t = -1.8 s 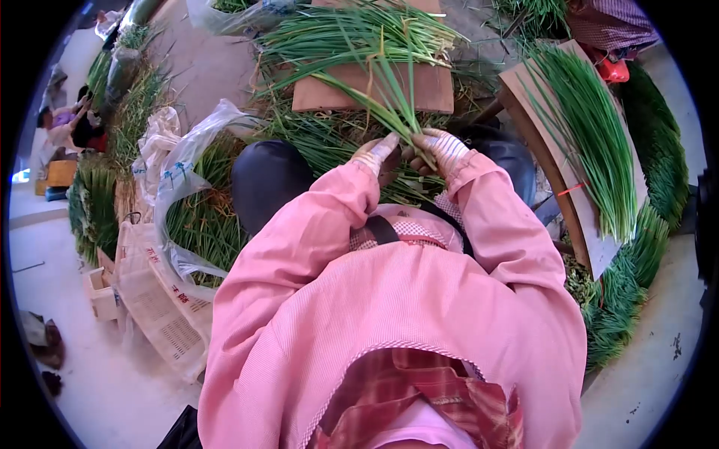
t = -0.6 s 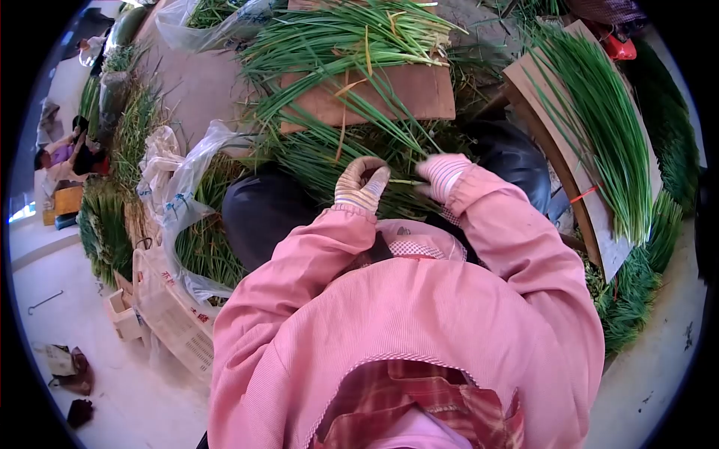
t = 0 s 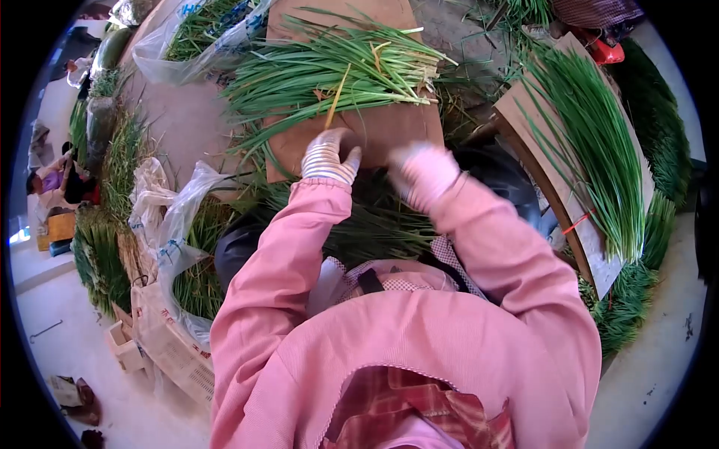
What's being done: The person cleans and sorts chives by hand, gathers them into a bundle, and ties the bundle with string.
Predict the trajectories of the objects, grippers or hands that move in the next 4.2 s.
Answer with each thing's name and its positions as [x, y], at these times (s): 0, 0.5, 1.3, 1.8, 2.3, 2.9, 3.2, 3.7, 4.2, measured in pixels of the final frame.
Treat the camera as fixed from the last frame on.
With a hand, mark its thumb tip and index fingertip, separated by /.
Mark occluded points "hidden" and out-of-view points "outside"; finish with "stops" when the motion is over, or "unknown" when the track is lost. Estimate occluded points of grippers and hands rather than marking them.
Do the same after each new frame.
gathered bunch of chives: hidden hidden [343, 191] [335, 191] [242, 198] [328, 114] [281, 121] [294, 143] [285, 204]
loose pile of unsorted chives: [343, 73] [328, 76] stops
left hand: [354, 151]/[343, 130] [307, 173]/[294, 157] [356, 208]/[358, 200] [354, 196]/[359, 190] [246, 196]/[254, 171] [347, 102]/[356, 99] [305, 107]/[311, 97] [313, 130]/[307, 125] [317, 200]/[318, 191]
right hand: [401, 179]/[398, 167] [406, 104]/[411, 89] [380, 231]/[375, 223] [372, 214]/[369, 210] [378, 227]/[381, 218] [401, 94]/[405, 76] [394, 143]/[375, 125] [408, 56]/[417, 48] [410, 68]/[409, 55]

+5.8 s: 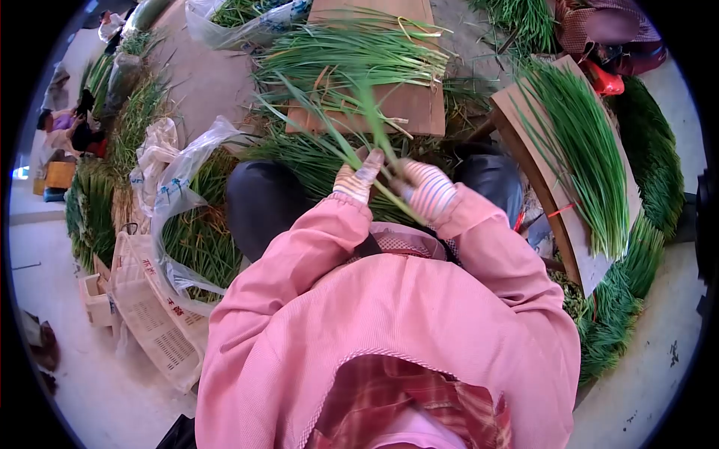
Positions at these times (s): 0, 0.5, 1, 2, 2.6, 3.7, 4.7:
gathered bunch of chives: [343, 148] [227, 130] [211, 150] [273, 101] [238, 117] [313, 119] [242, 119]
left hand: [374, 152]/[374, 148] [234, 119]/[242, 122] [215, 129]/[222, 113] [293, 95]/[296, 97] [291, 128]/[288, 121] [360, 135]/[362, 139] [277, 119]/[278, 122]
right hand: [390, 172]/[386, 166] [405, 187]/[404, 179] [378, 134]/[370, 123] [401, 105]/[400, 85] [419, 73]/[423, 62] [421, 117]/[415, 117] [399, 176]/[407, 168]

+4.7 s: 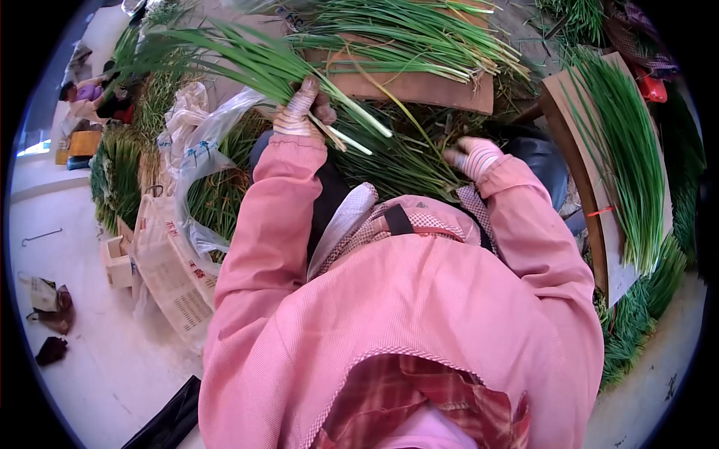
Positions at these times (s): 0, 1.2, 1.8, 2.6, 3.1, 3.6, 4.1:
gathered bunch of chives: [275, 79] [345, 89] [170, 118] [315, 117] [329, 125] [299, 90] [313, 86]
left hand: [314, 80]/[316, 83] [387, 116]/[381, 120] [178, 98]/[195, 81] [309, 120]/[322, 106] [357, 119]/[369, 115] [309, 80]/[319, 88] [347, 89]/[347, 84]
right hand: [442, 152]/[450, 144] [399, 125]/[395, 128] [446, 92]/[450, 80] [481, 65]/[480, 73] [471, 87]/[462, 96] [426, 170]/[423, 168] [441, 86]/[436, 70]

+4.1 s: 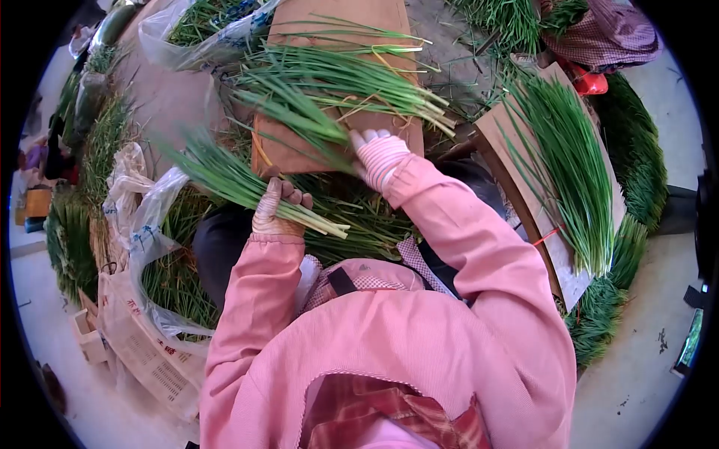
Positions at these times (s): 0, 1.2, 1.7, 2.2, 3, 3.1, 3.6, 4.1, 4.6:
gathered bunch of chives: [238, 182] [218, 207] [283, 202] [284, 206] [280, 208] [277, 206] [257, 188] [255, 190] [201, 182]
small handful of chives: hidden outside [347, 130] [339, 147] [320, 145] [317, 144] [336, 185] [374, 179] [355, 159]
left hand: [271, 182]/[272, 172] [249, 202]/[258, 191] [338, 220]/[336, 209] [332, 222]/[332, 211] [328, 215]/[321, 206] [330, 213]/[322, 204] [311, 216]/[312, 209] [304, 199]/[305, 189] [237, 173]/[232, 172]
right hand: [368, 152]/[362, 133] outside [371, 183]/[367, 184] [351, 203]/[342, 205] [357, 178]/[359, 168] [359, 179]/[358, 167] [357, 220]/[344, 189] [353, 201]/[348, 195] [364, 212]/[360, 212]

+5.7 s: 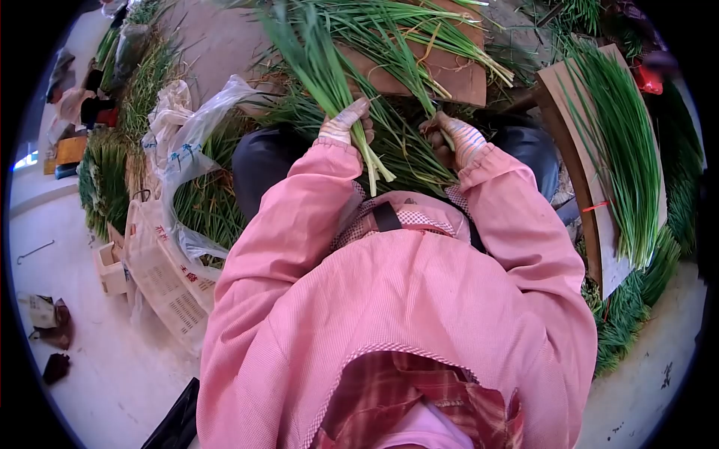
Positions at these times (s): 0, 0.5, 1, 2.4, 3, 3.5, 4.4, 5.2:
gathered bunch of chives: [326, 81] [340, 89] [315, 81] [351, 81] [352, 93] [276, 90] [324, 96] [284, 78]
left hand: [365, 99]/[362, 102] [374, 109]/[377, 111] [357, 91]/[348, 86] [386, 81]/[377, 94] [392, 121]/[387, 123] [323, 94]/[322, 96] [357, 106]/[361, 100] [310, 77]/[315, 76]
right hand: [433, 114]/[423, 128] [403, 141]/[397, 134] [404, 132]/[410, 125] [405, 146]/[402, 136] [399, 142]/[396, 140] [460, 101]/[464, 96] [379, 164]/[375, 161] [422, 75]/[423, 64]

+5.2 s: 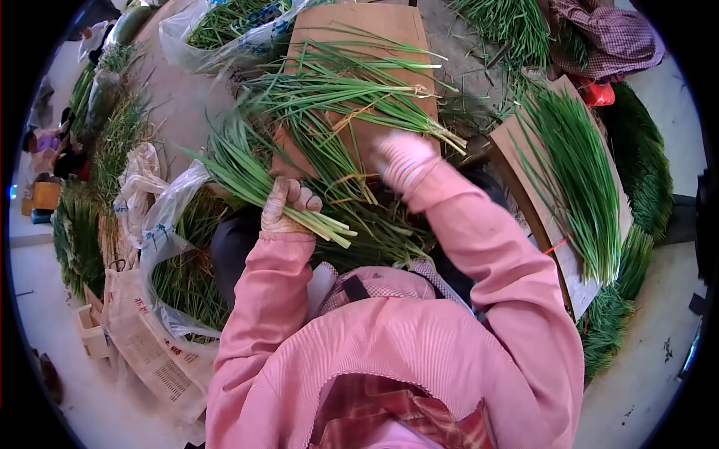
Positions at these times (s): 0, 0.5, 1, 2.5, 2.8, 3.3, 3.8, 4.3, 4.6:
gathered bunch of chives: [253, 182] [225, 167] [271, 190] [277, 189] [229, 179] [256, 163] [293, 209] [263, 211] [257, 214]
left hand: [277, 181]/[281, 178] [288, 183]/[283, 164] [324, 199]/[318, 190] [320, 202]/[318, 208] [267, 180]/[266, 187] [297, 171]/[293, 176] [338, 228]/[331, 221] [314, 238]/[301, 224] [294, 239]/[292, 228]
right hand: [380, 159]/[380, 147] [405, 73]/[410, 66] [406, 191]/[399, 189] [359, 213]/[355, 203] [365, 223]/[361, 217] [347, 225]/[351, 198] [342, 247]/[339, 243] [336, 238]/[330, 223] [374, 227]/[370, 214]

